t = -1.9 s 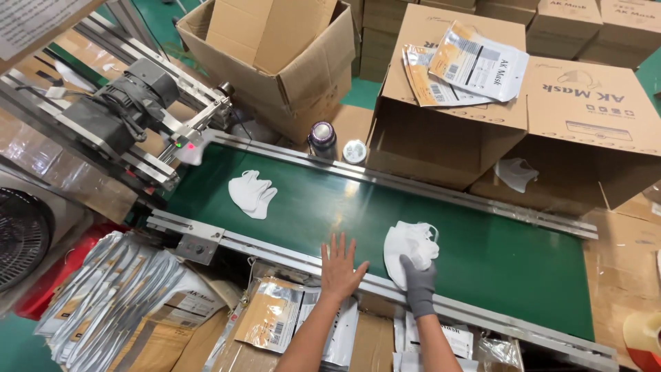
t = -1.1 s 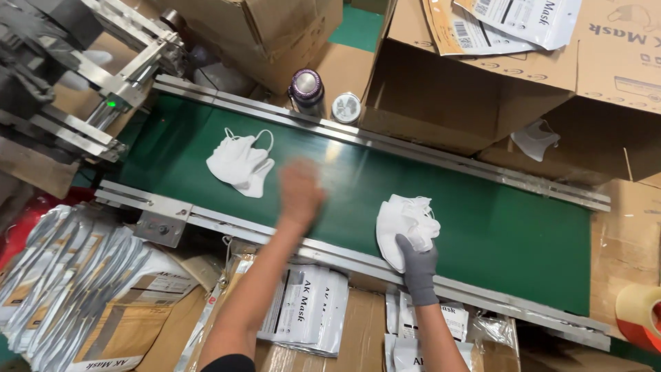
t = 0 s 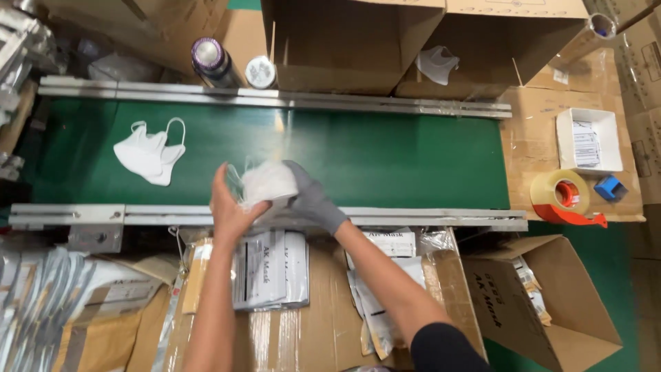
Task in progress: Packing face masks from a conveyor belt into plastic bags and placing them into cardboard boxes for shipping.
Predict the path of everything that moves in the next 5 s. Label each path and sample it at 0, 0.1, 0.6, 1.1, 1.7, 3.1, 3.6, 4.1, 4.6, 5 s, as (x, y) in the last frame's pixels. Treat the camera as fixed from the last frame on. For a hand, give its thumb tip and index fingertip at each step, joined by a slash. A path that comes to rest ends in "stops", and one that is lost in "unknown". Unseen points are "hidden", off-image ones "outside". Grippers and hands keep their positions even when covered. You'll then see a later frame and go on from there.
stack of white masks: (268, 186) (275, 190) (299, 206) (272, 253) (275, 258) hidden hidden hidden hidden hidden
white and orange mask bag: (238, 273) (238, 273) (231, 277) (230, 274) (234, 299) (280, 265) (292, 353) outside (428, 277) (377, 273)
pile of filled mask bags: (384, 289) (384, 289) (384, 289) (384, 289) (384, 289) (384, 289) (384, 289) (384, 289) (384, 289) (396, 316)
left hand: (265, 201)/(224, 165) (284, 200)/(273, 174) (266, 263)/(260, 266) (261, 265)/(253, 262) (277, 277)/(263, 268) (302, 273)/(316, 266) (268, 280)/(269, 277) (293, 285)/(289, 284) (329, 286)/(311, 263) (374, 328)/(355, 277)
right hand: (284, 197)/(285, 162) (283, 204)/(282, 166) (306, 210)/(309, 190) (285, 252)/(277, 249) (293, 254)/(289, 239) (299, 258)/(298, 248) (313, 308)/(321, 296) (305, 326)/(302, 315) (426, 268)/(429, 244) (389, 267)/(407, 244)

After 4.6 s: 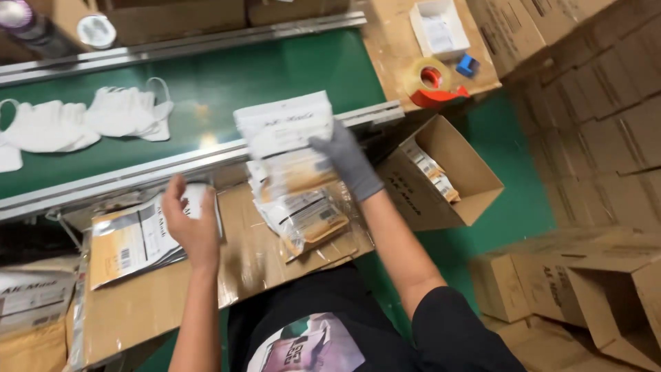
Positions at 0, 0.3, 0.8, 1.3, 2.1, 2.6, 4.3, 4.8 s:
white and orange mask bag: (289, 143) (272, 178) hidden hidden hidden hidden hidden hidden
pile of filled mask bags: (302, 215) (288, 204) (305, 194) (516, 165) (441, 195) (390, 207) (431, 142) (431, 142)
left hand: (219, 190)/(196, 177) (296, 231)/(262, 191) (314, 231)/(296, 196) (227, 212)/(229, 208) (426, 191)/(437, 183) (389, 211)/(391, 207) (300, 228)/(298, 217) (192, 180)/(190, 167)
right hand: (301, 147)/(303, 130) (295, 175)/(310, 154) (297, 193)/(296, 179) (518, 179)/(520, 158) (447, 217)/(455, 207) (380, 223)/(380, 222) (396, 257)/(392, 253) (408, 182)/(408, 177)

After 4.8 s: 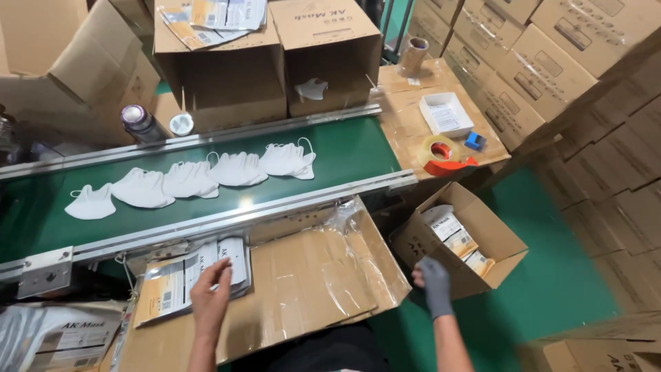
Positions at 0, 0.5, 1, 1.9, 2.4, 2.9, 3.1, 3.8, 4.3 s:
stack of white masks: (287, 160) (287, 160) (226, 185) (267, 169) (189, 199) (186, 209) (191, 218) (212, 241) (217, 274)
white and orange mask bag: (181, 284) (181, 284) (181, 284) (181, 284) (181, 284) (181, 284) (181, 284) (180, 319) (166, 302)
left hand: (227, 273)/(226, 262) (227, 235)/(228, 228) (256, 227)/(254, 225) (173, 202)/(139, 198) (185, 221)/(176, 212) (187, 226)/(159, 215) (203, 227)/(188, 211) (206, 294)/(199, 298) (189, 279)/(186, 277)
right hand: (422, 265)/(421, 260) (291, 157)/(310, 170) (230, 188)/(247, 170) (270, 167)/(271, 162) (198, 192)/(199, 164) (202, 222)/(201, 194) (199, 236)/(190, 202) (216, 237)/(215, 225) (220, 262)/(221, 250)

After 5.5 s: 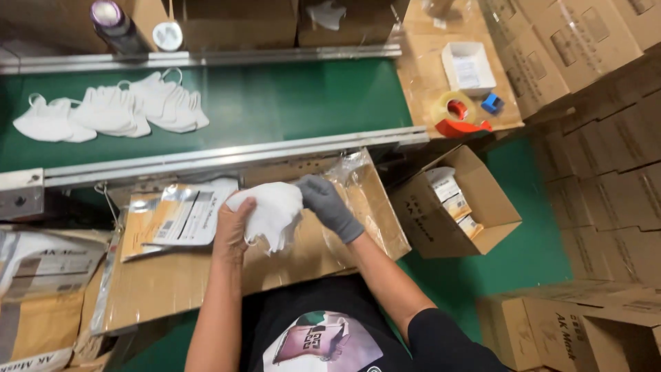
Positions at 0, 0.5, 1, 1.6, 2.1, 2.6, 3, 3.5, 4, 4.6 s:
stack of white masks: (268, 213) (308, 159) (294, 192) (247, 193) (235, 189) hidden hidden hidden hidden hidden
white and orange mask bag: (191, 215) (191, 215) (185, 229) (211, 205) (189, 158) (225, 202) (232, 210) (195, 208) (294, 197) (298, 221)
stack of white masks: (170, 103) (170, 103) (170, 103) (170, 103) (170, 103) (170, 103) (170, 103) (170, 103) (170, 103) (235, 59)
left hand: (254, 199)/(255, 191) (248, 220)/(242, 213) (218, 223)/(216, 219) (234, 206)/(234, 201) (212, 181)/(199, 166) (234, 201)/(223, 190) (213, 184)/(213, 183) (156, 175)/(162, 177) (189, 187)/(186, 181) (239, 135)/(228, 121)
right hand: (299, 189)/(296, 192) (323, 159)/(319, 147) (302, 191)/(299, 183) (245, 190)/(255, 173) (240, 192)/(232, 172) (240, 206)/(234, 199) (243, 202)/(260, 196) (273, 238)/(279, 237) (311, 192)/(318, 184) (261, 105)/(275, 98)

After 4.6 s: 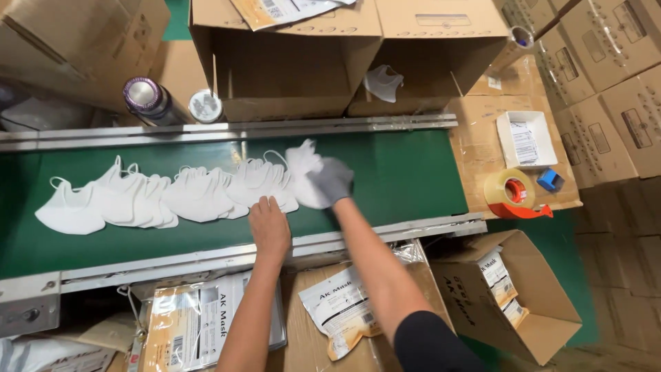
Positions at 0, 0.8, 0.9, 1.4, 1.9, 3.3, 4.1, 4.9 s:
stack of white masks: (307, 174) (299, 177) (254, 173) (236, 167) (214, 206) (258, 259) (239, 315) hidden
white and orange mask bag: (196, 325) (196, 325) (196, 325) (196, 325) (196, 325) (194, 335) (201, 323) (278, 295)
left hand: (284, 214)/(272, 198) (228, 194)/(222, 194) (266, 192)/(263, 191) (238, 191)/(217, 175) (215, 221)/(203, 211) (228, 325)/(222, 334) (230, 305)/(228, 302) (266, 309)/(250, 307)
right hand: (306, 175)/(320, 165) (309, 176)/(313, 158) (276, 176)/(276, 164) (248, 164)/(247, 148) (235, 208)/(226, 183) (269, 245)/(276, 223) (246, 287)/(266, 267) (297, 287)/(292, 278)

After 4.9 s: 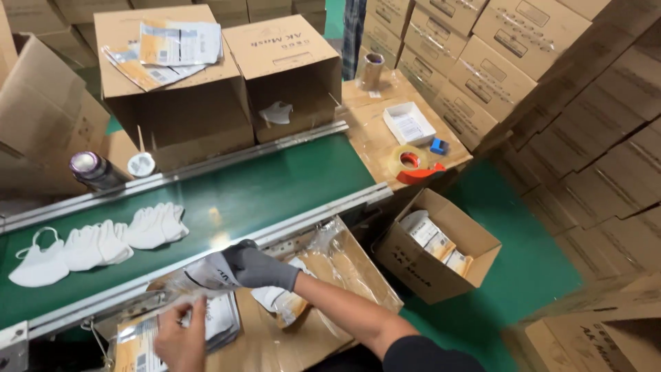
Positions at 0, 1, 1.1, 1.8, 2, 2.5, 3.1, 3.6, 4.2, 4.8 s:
white and orange mask bag: (201, 277) (223, 306) (227, 309) (231, 296) (219, 309) (294, 292) (288, 293) (282, 296) stops
stack of white masks: (157, 225) (157, 225) (157, 225) (157, 225) (157, 225) (157, 225) (157, 225) (157, 225) (142, 163) (128, 163)
left hand: (202, 301)/(190, 305) (205, 292)/(199, 287) (205, 296)/(204, 292) (214, 279)/(210, 281) (183, 282)/(183, 285) (263, 285)/(257, 286) (255, 277)/(223, 267) (185, 246)/(178, 248) (197, 213)/(188, 209) (182, 211)/(172, 204)
right hand: (224, 273)/(218, 268) (228, 291)/(230, 285) (232, 296)/(235, 290) (223, 283)/(224, 282) (249, 304)/(255, 302) (294, 278)/(296, 263) (289, 266)/(309, 241) (213, 208)/(235, 208) (187, 197)/(189, 193) (180, 196)/(180, 190)

